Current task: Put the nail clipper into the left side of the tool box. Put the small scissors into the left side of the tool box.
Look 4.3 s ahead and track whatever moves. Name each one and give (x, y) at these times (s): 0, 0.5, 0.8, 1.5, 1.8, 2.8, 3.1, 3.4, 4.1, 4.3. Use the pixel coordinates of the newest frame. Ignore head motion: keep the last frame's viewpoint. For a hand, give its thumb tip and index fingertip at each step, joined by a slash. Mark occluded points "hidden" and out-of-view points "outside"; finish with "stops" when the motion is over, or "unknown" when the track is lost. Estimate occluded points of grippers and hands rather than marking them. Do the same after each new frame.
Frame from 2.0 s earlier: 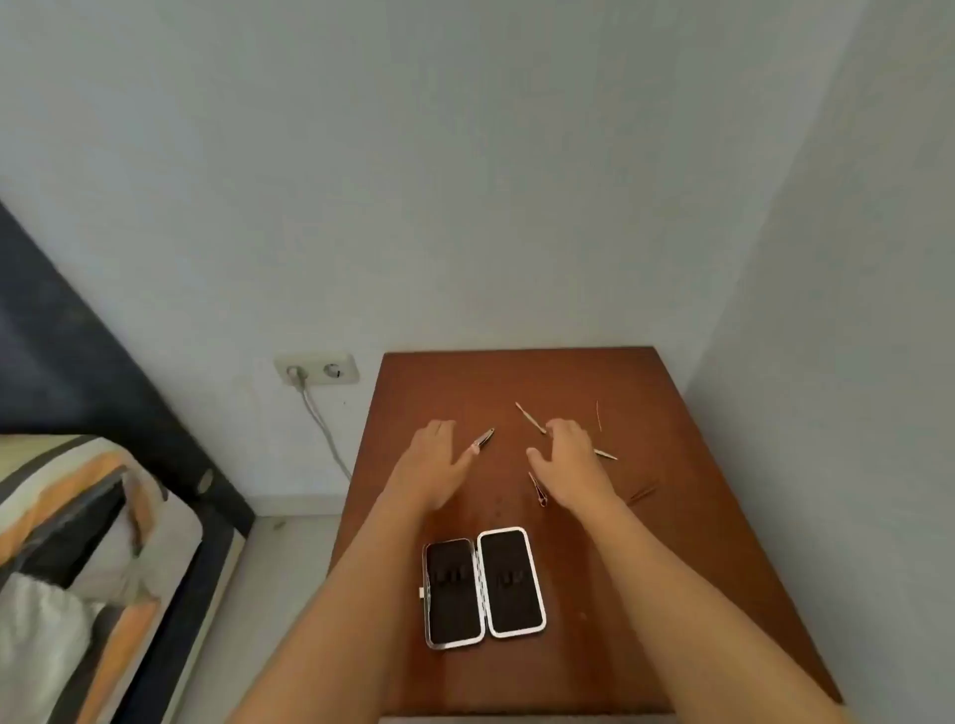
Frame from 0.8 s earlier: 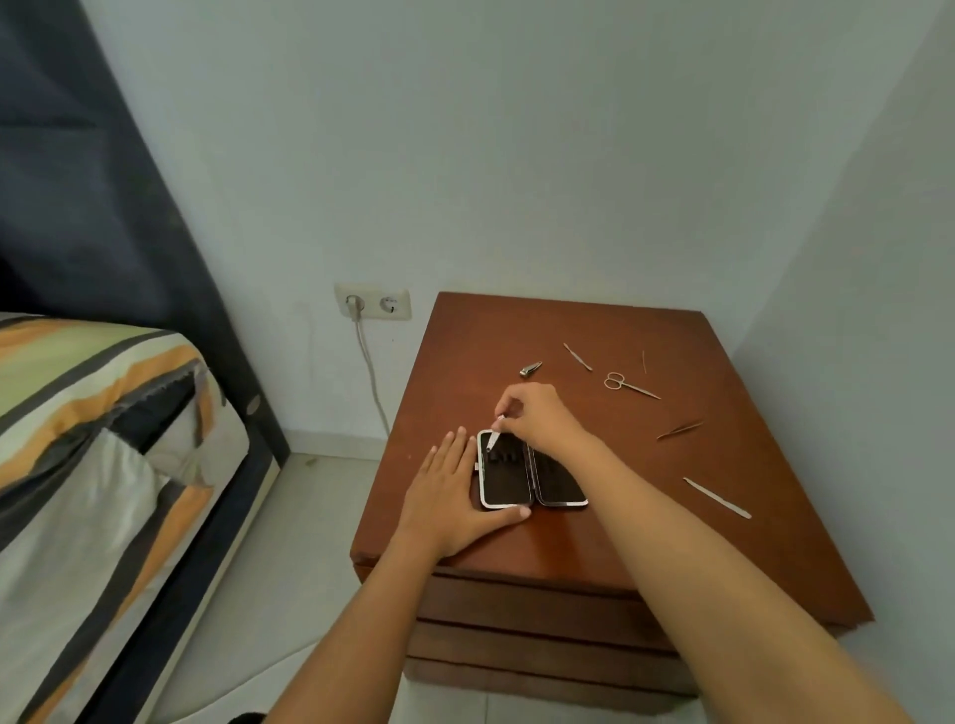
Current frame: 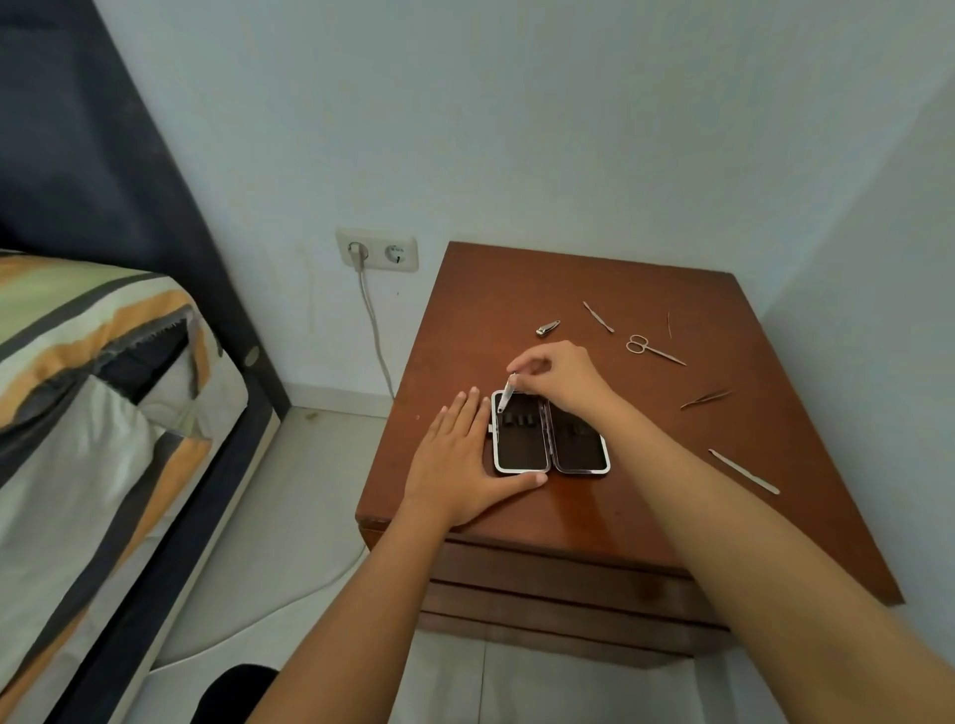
silver nail clipper: (506, 396) (499, 395) (508, 394) (511, 421) stops
silver nail clipper: (548, 328) (548, 328) (548, 328) (547, 332) (544, 349) (532, 419) stops
small silver scissors: (652, 349) (652, 349) (652, 349) (652, 349) (652, 349) (652, 349) (652, 349) (655, 352) (644, 410) (646, 418)
right hand: (511, 381)/(508, 376) (506, 379)/(495, 375) (510, 378)/(499, 374) (558, 339)/(541, 323) (542, 354)/(544, 353) (533, 399)/(519, 397) (568, 375)/(558, 369) (616, 354)/(627, 331) (635, 430)/(623, 424) (650, 427)/(652, 428)

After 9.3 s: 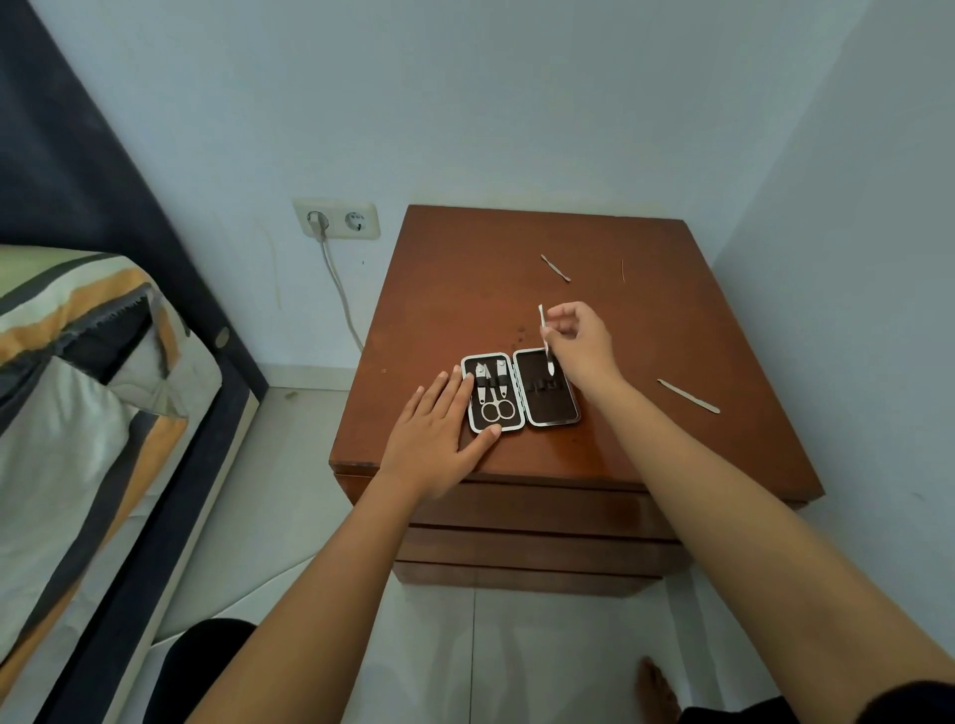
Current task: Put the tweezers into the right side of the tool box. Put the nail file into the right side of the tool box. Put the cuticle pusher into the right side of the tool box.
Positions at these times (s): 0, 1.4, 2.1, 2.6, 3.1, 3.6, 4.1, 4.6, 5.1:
metal tweezers: (546, 340) (540, 381) (544, 391) stops
flat metal nail file: (689, 397) (689, 397) (690, 397) (692, 399) (564, 404) (534, 398) stops
metal cuticle pusher: (555, 269) (555, 269) (555, 269) (555, 269) (555, 269) (555, 269) (555, 269) (552, 268) (585, 319)
right hand: (545, 329)/(546, 316) (537, 382)/(536, 359) (702, 399)/(709, 395) (700, 400)/(703, 405) (579, 418)/(568, 408) (533, 425)/(535, 397) (589, 362)/(591, 341) (541, 305)/(560, 276) (576, 365)/(591, 332)

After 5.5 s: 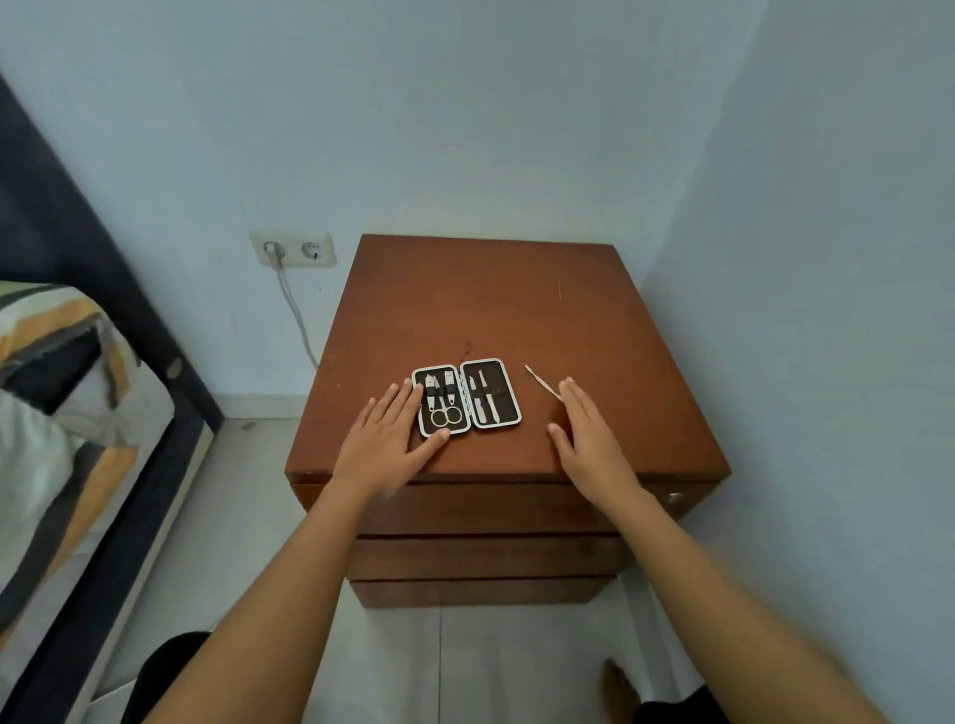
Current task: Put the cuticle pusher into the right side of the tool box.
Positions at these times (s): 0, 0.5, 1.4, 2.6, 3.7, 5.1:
metal cuticle pusher: (545, 384) (541, 382) (515, 408) (511, 407) (505, 399) (504, 386)
right hand: (553, 420)/(562, 380) (557, 390)/(563, 394) (525, 425)/(516, 422) (520, 417)/(510, 413) (507, 422)/(507, 396) (499, 420)/(507, 389)

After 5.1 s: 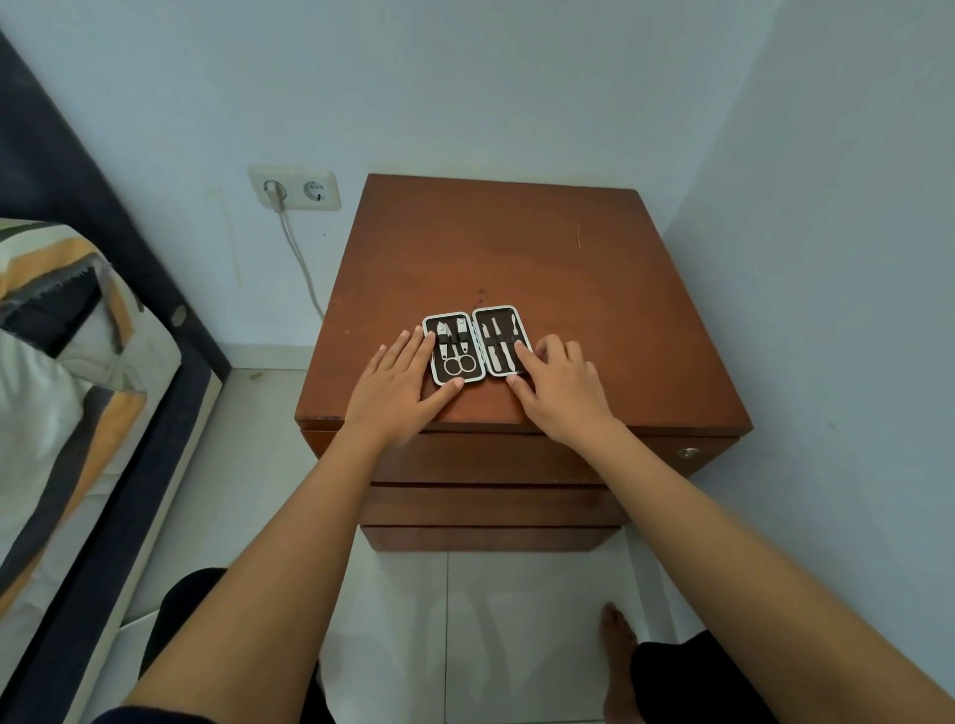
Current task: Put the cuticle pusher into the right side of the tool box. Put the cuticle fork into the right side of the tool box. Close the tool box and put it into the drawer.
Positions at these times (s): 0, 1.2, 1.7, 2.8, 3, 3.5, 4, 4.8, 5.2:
thin metal cuticle fork: (579, 236) (575, 243) (572, 324) (519, 356) (521, 357) (515, 350) (513, 346) stops
right hand: (513, 371)/(522, 339) (539, 272)/(573, 250) (561, 360)/(572, 332) (536, 357)/(533, 367) (535, 358)/(529, 364) (524, 352)/(519, 363) (513, 366)/(512, 345) (518, 366)/(511, 340) (528, 353)/(528, 349)

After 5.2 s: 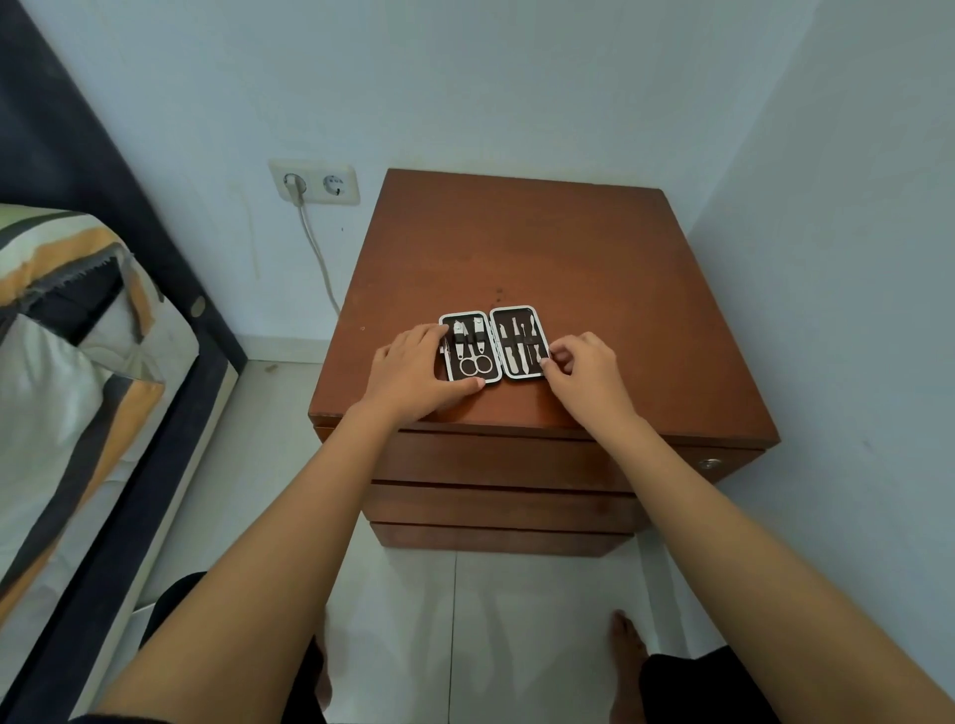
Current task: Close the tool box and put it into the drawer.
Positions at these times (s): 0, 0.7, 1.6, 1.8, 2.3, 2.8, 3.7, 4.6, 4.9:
checkered manicure case: (495, 345) (528, 349) (526, 349) (525, 348) (528, 349) (528, 349) (528, 349) (521, 375) (522, 499)
silver nail clipper: (460, 339) (508, 364) hidden hidden hidden hidden hidden hidden hidden
silver nail clipper: (480, 334) (515, 351) hidden hidden hidden hidden hidden hidden hidden
small silver scissors: (473, 357) (533, 368) hidden hidden hidden hidden hidden hidden hidden
metal tweezers: (519, 346) (533, 322) hidden hidden hidden hidden hidden hidden hidden
flat metal nail file: (507, 351) (530, 331) hidden hidden hidden hidden hidden hidden hidden
metal cuticle pusher: (534, 337) (534, 310) hidden hidden hidden hidden hidden hidden hidden
thin metal cuticle fork: (528, 343) (534, 316) hidden hidden hidden hidden hidden hidden hidden
wooden nightstand drawer: (533, 463) (533, 463) (533, 463) (533, 463) (533, 463) (526, 487) (545, 612) stops
left hand: (482, 376)/(448, 320) (518, 385)/(487, 345) (498, 352)/(480, 334) (499, 353)/(481, 334) (324, 374)/(295, 360) (319, 430)/(315, 420) (313, 515)/(283, 481) (466, 378)/(443, 335) (467, 378)/(440, 339)
right hand: (547, 355)/(547, 351) (574, 319)/(561, 317) (551, 361)/(559, 339) (550, 361)/(560, 338) (746, 417)/(761, 404) (761, 463)/(769, 455) (798, 584)/(819, 544) (502, 398)/(510, 342) (505, 531)/(501, 451)

